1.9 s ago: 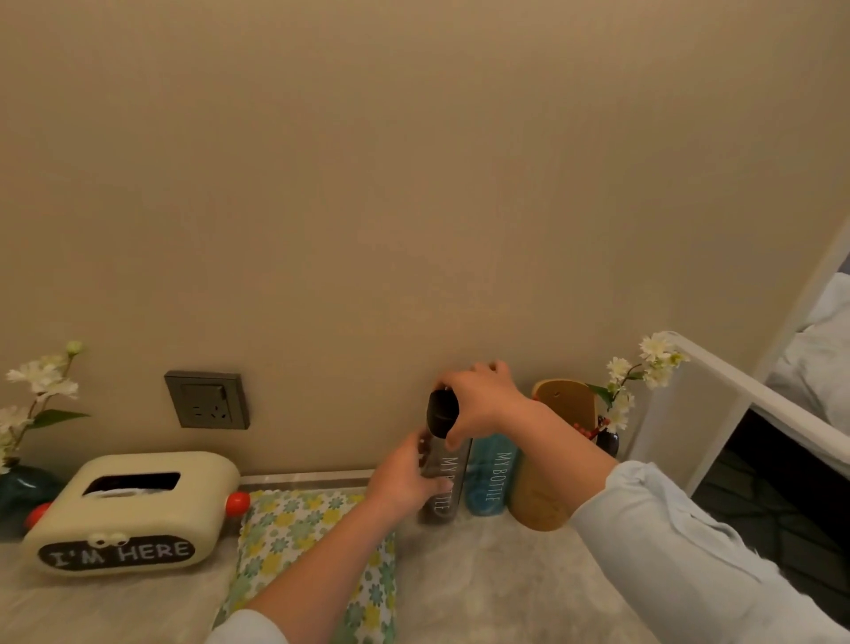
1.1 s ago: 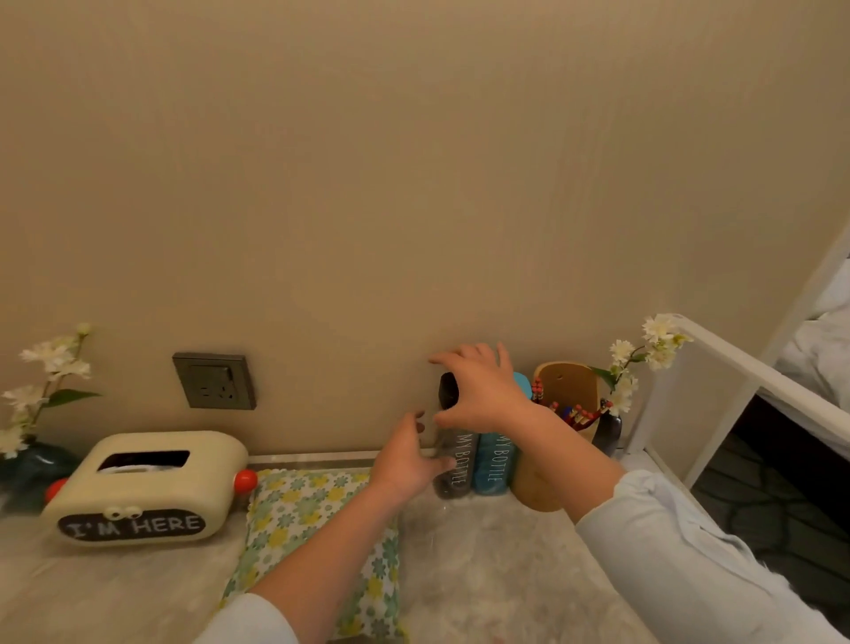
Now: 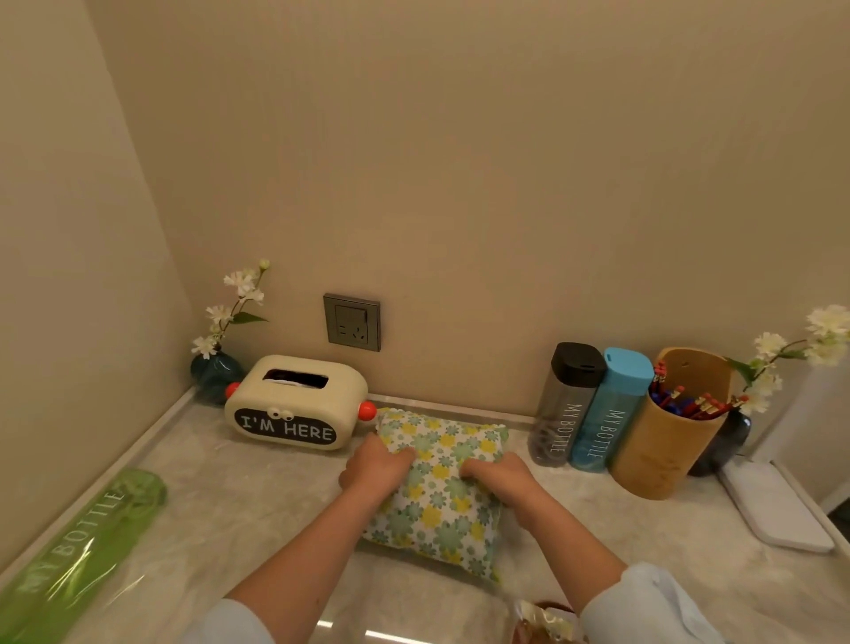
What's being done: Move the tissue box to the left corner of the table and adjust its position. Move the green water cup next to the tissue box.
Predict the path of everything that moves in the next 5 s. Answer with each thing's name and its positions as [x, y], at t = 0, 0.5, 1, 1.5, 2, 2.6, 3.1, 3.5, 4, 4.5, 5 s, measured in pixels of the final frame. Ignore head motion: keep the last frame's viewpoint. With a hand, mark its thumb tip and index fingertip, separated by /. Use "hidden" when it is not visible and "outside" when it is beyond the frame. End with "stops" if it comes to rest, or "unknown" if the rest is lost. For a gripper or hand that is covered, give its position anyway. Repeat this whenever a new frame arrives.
small floral cushion: [436, 489] [442, 381] [435, 384] [430, 383] stops
green water bottle: [77, 560] [77, 560] [77, 560] [77, 560] [77, 560] [77, 560] [148, 553] [210, 546] [267, 547] [344, 531] [505, 430]
left hand: [414, 444]/[387, 439] [406, 373]/[390, 355] [404, 407]/[398, 390] [416, 420]/[418, 413] [368, 443]/[369, 433] [99, 569]/[92, 518] [112, 602]/[130, 511] [168, 581]/[207, 509] [224, 494]/[223, 465] [335, 469]/[338, 459] [514, 399]/[497, 368]
right hand: [460, 469]/[472, 466] [477, 393]/[496, 370] [463, 416]/[483, 412] [461, 413]/[465, 403] [418, 449]/[424, 435] [200, 529]/[204, 506] [167, 498]/[174, 473] [230, 508]/[238, 502] [272, 517]/[305, 498] [333, 489]/[359, 473] [520, 389]/[525, 327]

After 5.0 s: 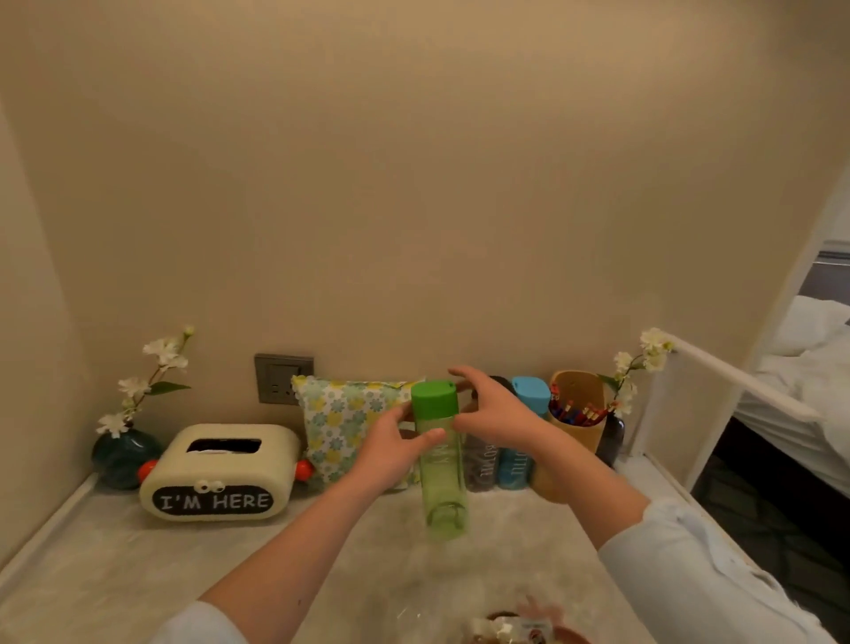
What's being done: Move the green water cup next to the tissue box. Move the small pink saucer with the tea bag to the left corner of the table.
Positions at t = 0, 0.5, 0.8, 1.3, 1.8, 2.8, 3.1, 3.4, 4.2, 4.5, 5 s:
green water bottle: [441, 458] [454, 427] [450, 424] [449, 432] stops
pink saucer with tea bags: [527, 633] [527, 633] [527, 633] [527, 633] [527, 633] outside outside outside [142, 628] [83, 603] [74, 578]
left hand: [446, 428]/[428, 404] [470, 424]/[446, 382] [463, 417]/[442, 377] [462, 424]/[445, 385] [462, 443]/[435, 407] outside/[461, 619] outside/[460, 640] outside/[371, 621] [46, 636]/[62, 611] outside/[24, 573] [32, 592]/[14, 557]
right hand: [450, 418]/[448, 365] [466, 403]/[459, 368] [465, 401]/[459, 368] [470, 407]/[458, 377] [492, 431]/[483, 401] outside/[605, 642] outside outside [210, 596]/[185, 596] [154, 576]/[129, 576] [144, 546]/[116, 543]

